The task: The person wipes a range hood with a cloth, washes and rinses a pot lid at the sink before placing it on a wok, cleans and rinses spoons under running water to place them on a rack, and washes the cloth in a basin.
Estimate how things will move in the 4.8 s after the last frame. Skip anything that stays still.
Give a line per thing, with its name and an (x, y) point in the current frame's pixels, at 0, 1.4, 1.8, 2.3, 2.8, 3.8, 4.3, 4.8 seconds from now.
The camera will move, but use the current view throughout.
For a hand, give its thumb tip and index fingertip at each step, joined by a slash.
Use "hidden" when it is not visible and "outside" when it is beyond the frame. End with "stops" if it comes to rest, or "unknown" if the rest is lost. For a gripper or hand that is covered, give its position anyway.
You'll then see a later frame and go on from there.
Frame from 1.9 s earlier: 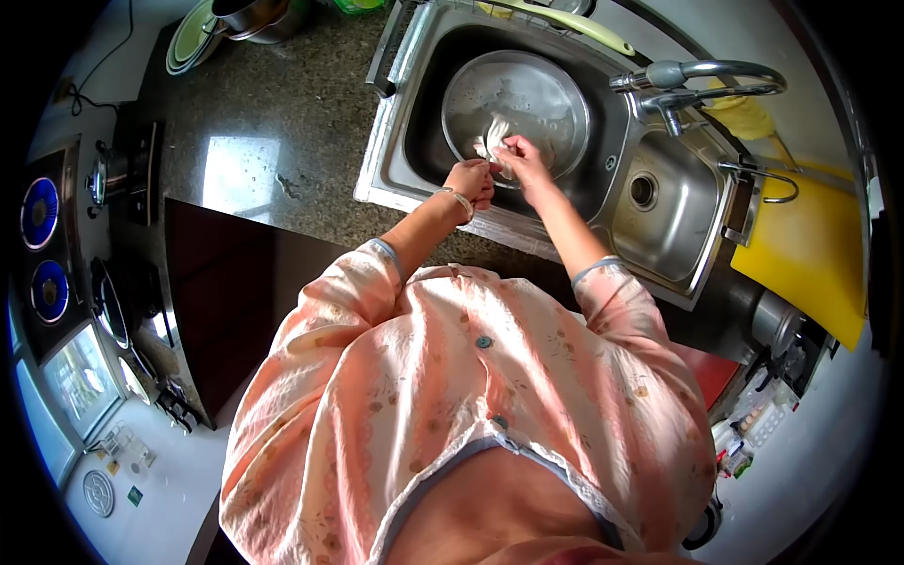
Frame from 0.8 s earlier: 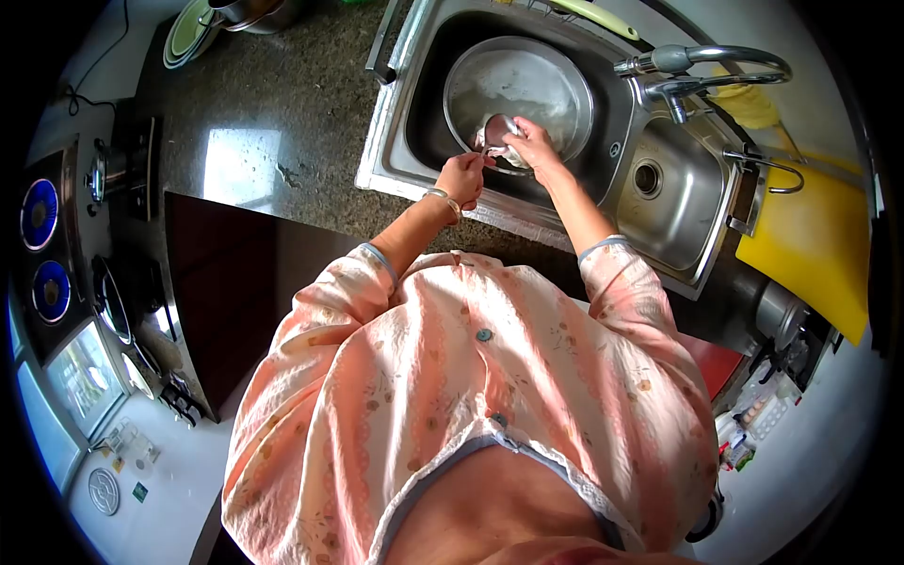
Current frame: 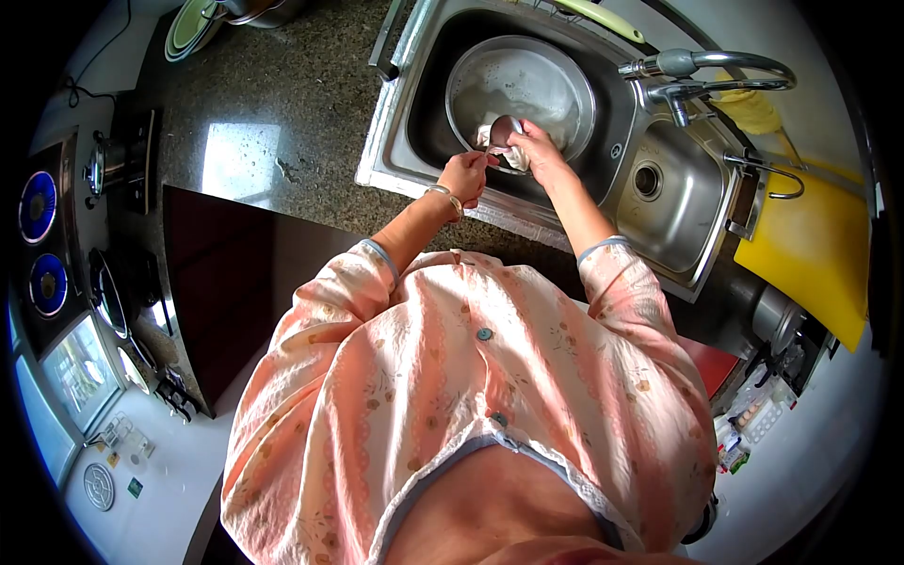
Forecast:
white dishcloth: (514, 155) (535, 141) (540, 142) (517, 156) (515, 158) (515, 154) (542, 138) (504, 133)
large steel spoon: (501, 133) (500, 128) (495, 139) (499, 131) (500, 131) (507, 131) (488, 123) (470, 116)
left hand: (487, 157)/(499, 165) (469, 159)/(492, 167) (466, 159)/(489, 167) (481, 165)/(499, 172) (479, 166)/(497, 171) (490, 145)/(503, 149) (497, 145)/(499, 154) (463, 135)/(468, 140)
right hand: (505, 136)/(505, 124) (547, 108)/(532, 107) (553, 112)/(550, 112) (513, 122)/(517, 122) (516, 123)/(519, 123) (518, 130)/(514, 112) (483, 121)/(477, 114) (519, 97)/(531, 89)

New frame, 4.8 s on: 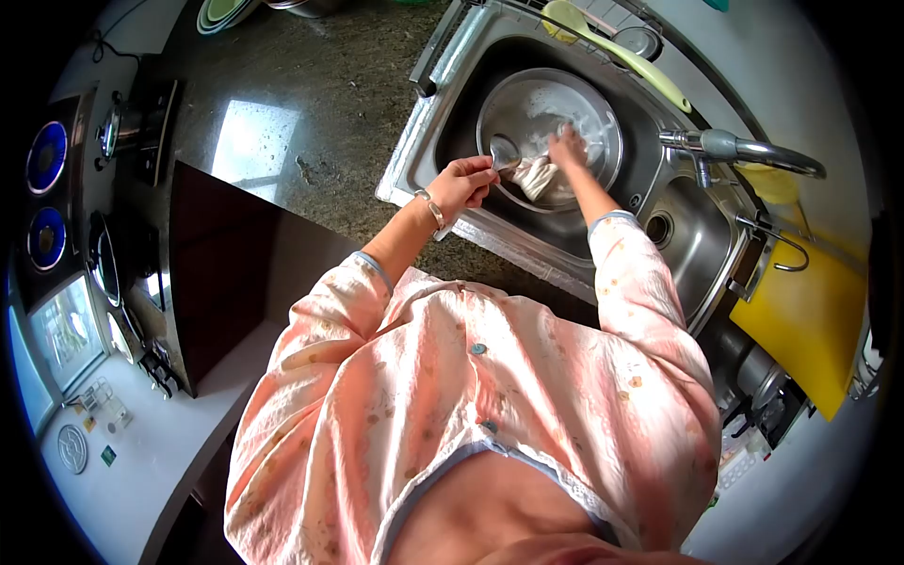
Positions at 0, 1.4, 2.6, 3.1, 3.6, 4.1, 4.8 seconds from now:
white dishcloth: (535, 175) (537, 170) (536, 178) (516, 178) (531, 205) (572, 166) (545, 183)
large steel spoon: (504, 153) (542, 187) (530, 124) (530, 139) (485, 105) (468, 159) (535, 166)
left hand: (494, 170)/(499, 176) (521, 195)/(522, 193) (524, 113)/(519, 124) (523, 137)/(519, 140) (478, 106)/(480, 109) (473, 178)/(475, 166) (529, 181)/(536, 181)
right hand: (549, 132)/(562, 124) (572, 153)/(556, 149) (537, 155)/(545, 149) (532, 150)/(526, 155) (563, 183)/(546, 183) (518, 173)/(519, 145) (541, 177)/(545, 175)

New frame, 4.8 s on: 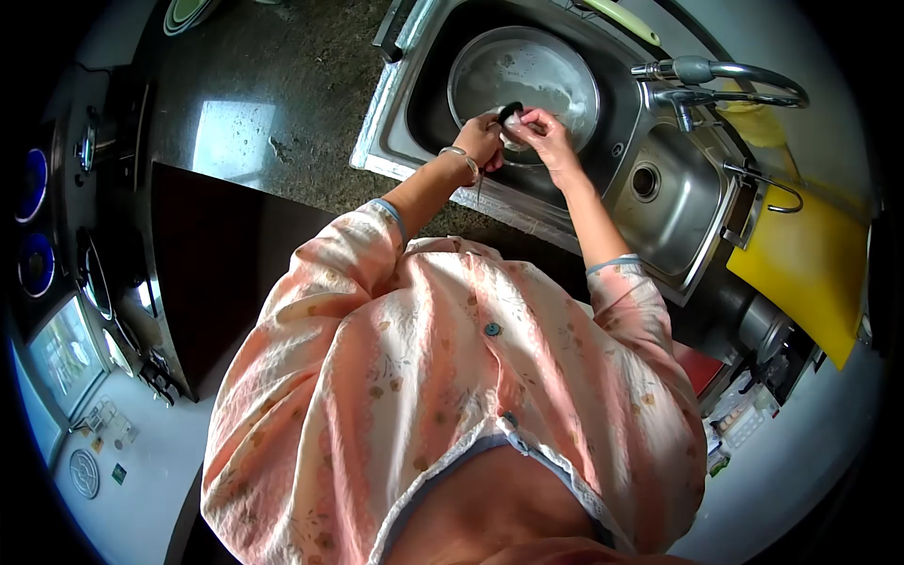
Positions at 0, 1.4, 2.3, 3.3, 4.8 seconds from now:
white dishcloth: (520, 131) (509, 131) (526, 114) (512, 128) (484, 106)
large steel spoon: (508, 116) (465, 116) (489, 120) (492, 111) (515, 124)
left hand: (503, 131)/(511, 132) (452, 130)/(440, 139) (482, 134)/(483, 139) (473, 134)/(483, 136) (490, 150)/(511, 149)
right hand: (515, 127)/(520, 126) (509, 110)/(511, 110) (495, 130)/(496, 128) (523, 103)/(518, 92) (534, 113)/(536, 100)

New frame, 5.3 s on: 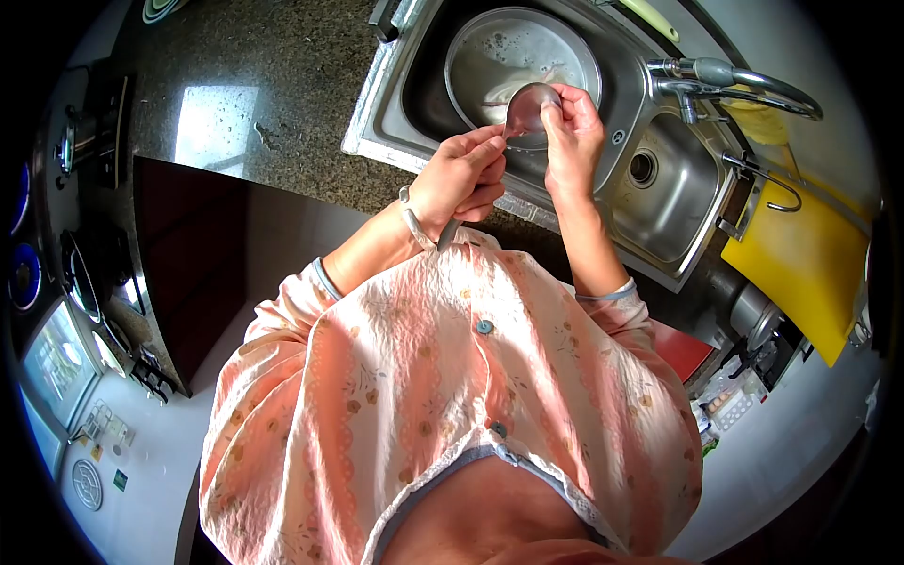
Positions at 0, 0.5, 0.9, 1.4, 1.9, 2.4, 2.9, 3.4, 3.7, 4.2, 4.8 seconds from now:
white dishcloth: (503, 95) (503, 95) (503, 95) (503, 95) (503, 95) (503, 95) (532, 92) (538, 102) (546, 102) (537, 98) (545, 93)
large steel spoon: (528, 113) (538, 100) (544, 111) (543, 110) (539, 104) (537, 128) (441, 113) (499, 118) (528, 111) (509, 112) (500, 122)
left hand: (503, 138)/(523, 138) (503, 130)/(524, 134) (512, 138)/(530, 139) (513, 136)/(533, 135) (505, 134)/(528, 135) (503, 153)/(510, 160) (425, 137)/(438, 137) (495, 131)/(494, 137) (506, 125)/(501, 132) (501, 132)/(511, 134) (502, 143)/(513, 145)
right hand: (542, 101)/(548, 89) (557, 119)/(559, 79) (552, 110)/(567, 87) (548, 111)/(561, 87) (524, 104)/(543, 65) (530, 117)/(516, 101) (490, 126)/(484, 111) (528, 102)/(520, 103) (515, 114)/(542, 89) (517, 105)/(518, 101) (509, 113)/(503, 96)

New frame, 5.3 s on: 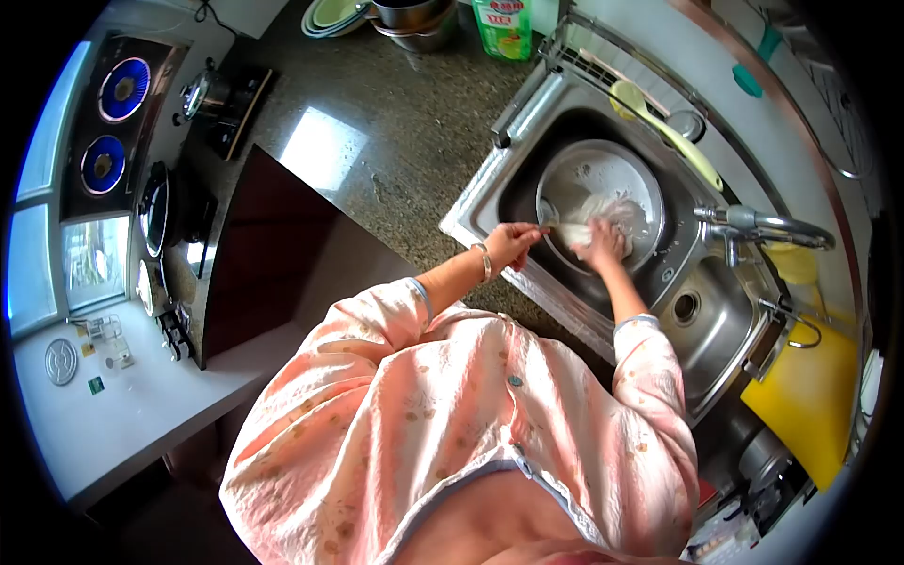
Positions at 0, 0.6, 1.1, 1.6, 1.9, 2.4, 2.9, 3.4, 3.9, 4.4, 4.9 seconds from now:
white dishcloth: (593, 226) (594, 238) (592, 236) (602, 244) stops
large steel spoon: (551, 229) hidden hidden (598, 241) (563, 217) (522, 211) (595, 195) (614, 200) (639, 211) (646, 217) hidden
smaller steel spoon: hidden hidden hidden hidden hidden hidden (659, 212) (626, 212) (646, 220) (655, 229) hidden
left hand: (539, 234)/(544, 233) (584, 246)/(587, 246) (586, 255)/(592, 249) (575, 253)/(569, 249) (539, 226)/(534, 226) (508, 230)/(503, 227) (580, 219)/(576, 214) (606, 224)/(602, 221) (618, 231)/(623, 228) (634, 235)/(635, 238) (636, 226)/(638, 228)
right hand: (578, 245)/(592, 220) (591, 240)/(594, 228) (605, 208)/(605, 212) (634, 221)/(616, 220) (593, 236)/(604, 231) (556, 221)/(557, 208) (663, 218)/(665, 217) (646, 217)/(633, 214) (761, 251)/(754, 248) (672, 236)/(671, 233) (648, 196)/(656, 199)

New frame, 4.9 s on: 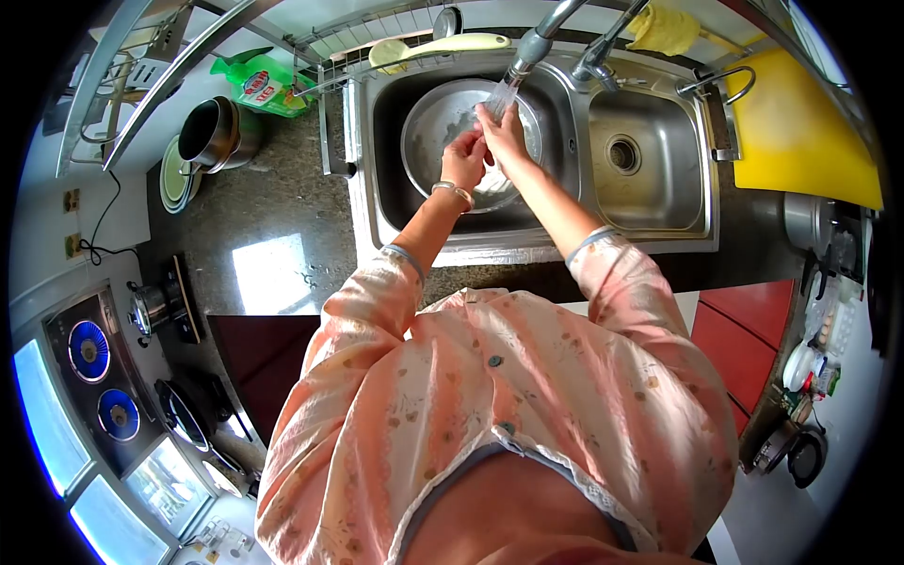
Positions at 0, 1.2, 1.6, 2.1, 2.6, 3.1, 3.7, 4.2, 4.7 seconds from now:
smaller steel spoon: hidden hidden (505, 127) hidden hidden hidden (526, 117) (516, 118) (518, 122)
left hand: (486, 138)/(492, 138) (491, 135)/(492, 142) (489, 137)/(494, 147) (488, 132)/(496, 137) (491, 135)/(497, 141) (473, 140)/(481, 126) (472, 130)/(476, 137) (496, 133)/(489, 147) (484, 161)/(468, 136)
right hand: (481, 105)/(495, 99) (487, 115)/(504, 112) (531, 105)/(516, 113) (524, 109)/(518, 113) (503, 118)/(503, 134) (512, 103)/(498, 118) (534, 117)/(527, 111) (508, 109)/(505, 110) (523, 105)/(521, 104)

